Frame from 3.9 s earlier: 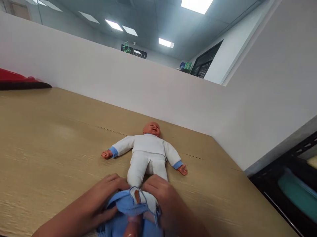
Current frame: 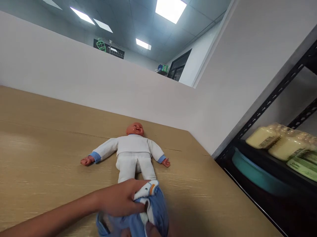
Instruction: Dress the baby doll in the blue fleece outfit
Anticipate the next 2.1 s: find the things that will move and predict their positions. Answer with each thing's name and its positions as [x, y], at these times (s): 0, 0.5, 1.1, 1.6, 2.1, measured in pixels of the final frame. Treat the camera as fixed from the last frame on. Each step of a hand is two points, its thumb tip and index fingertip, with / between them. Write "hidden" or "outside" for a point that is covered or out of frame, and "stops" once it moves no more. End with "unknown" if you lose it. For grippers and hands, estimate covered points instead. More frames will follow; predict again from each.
blue fleece overalls: [141, 214] [148, 222] [139, 214] [139, 198] [140, 190]
left hand: [144, 210]/[151, 208] [144, 216]/[154, 194] [145, 207]/[152, 192] [141, 198]/[148, 179] [132, 202]/[138, 179]

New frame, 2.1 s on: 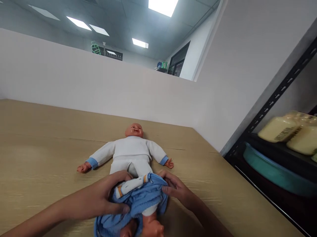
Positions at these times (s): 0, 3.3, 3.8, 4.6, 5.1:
baby doll in white clothes: [131, 157] [131, 147] [129, 148] [131, 145] [131, 145]
blue fleece overalls: [136, 199] [133, 167] [131, 168] [136, 169] [135, 165]
left hand: [126, 216]/[134, 187] [120, 172]/[122, 151] [120, 159]/[125, 152] [117, 159]/[114, 161] [121, 148]/[120, 153]
right hand: [163, 189]/[159, 184] [150, 168]/[146, 158] unknown

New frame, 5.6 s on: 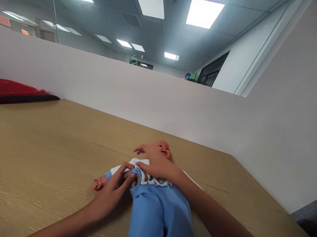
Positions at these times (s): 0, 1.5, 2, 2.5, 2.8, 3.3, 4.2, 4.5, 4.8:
baby doll in white clothes: [156, 183] [153, 186] [148, 191] [150, 191] [151, 193] [151, 189] [155, 183] [155, 182] [152, 184]
blue fleece overalls: [158, 207] [151, 202] [151, 205] [149, 210] [151, 210] [144, 203] [149, 198] [150, 197] [143, 199]
right hand: [140, 164]/[135, 154] [134, 172]/[129, 176] [130, 162]/[134, 162] [131, 175]/[129, 172] [123, 179]/[124, 173] [134, 155]/[134, 154] unknown

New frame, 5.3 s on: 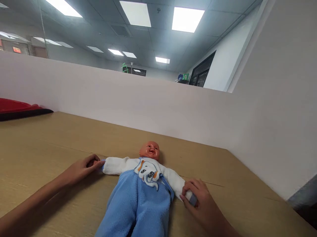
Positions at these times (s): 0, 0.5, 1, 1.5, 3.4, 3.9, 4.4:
left hand: [104, 161]/[99, 168] [122, 157]/[120, 155] [172, 183]/[171, 184] [173, 175]/[171, 172] [155, 163]/[158, 163] [159, 160]/[157, 162] [160, 164]/[158, 166]
right hand: [184, 196]/[183, 197] [190, 207]/[191, 192] [181, 180]/[186, 174] unknown

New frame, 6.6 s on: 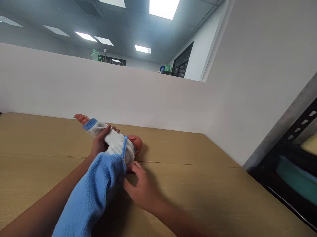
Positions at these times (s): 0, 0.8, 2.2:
baby doll in white clothes: [111, 165] [120, 170] [111, 167]
blue fleece overalls: [94, 191] [111, 197] [92, 197]
left hand: [113, 125]/[112, 131] [125, 132]/[124, 136] [108, 129]/[110, 135]
right hand: [121, 181]/[122, 176] [130, 165]/[133, 162] [125, 187]/[129, 181]

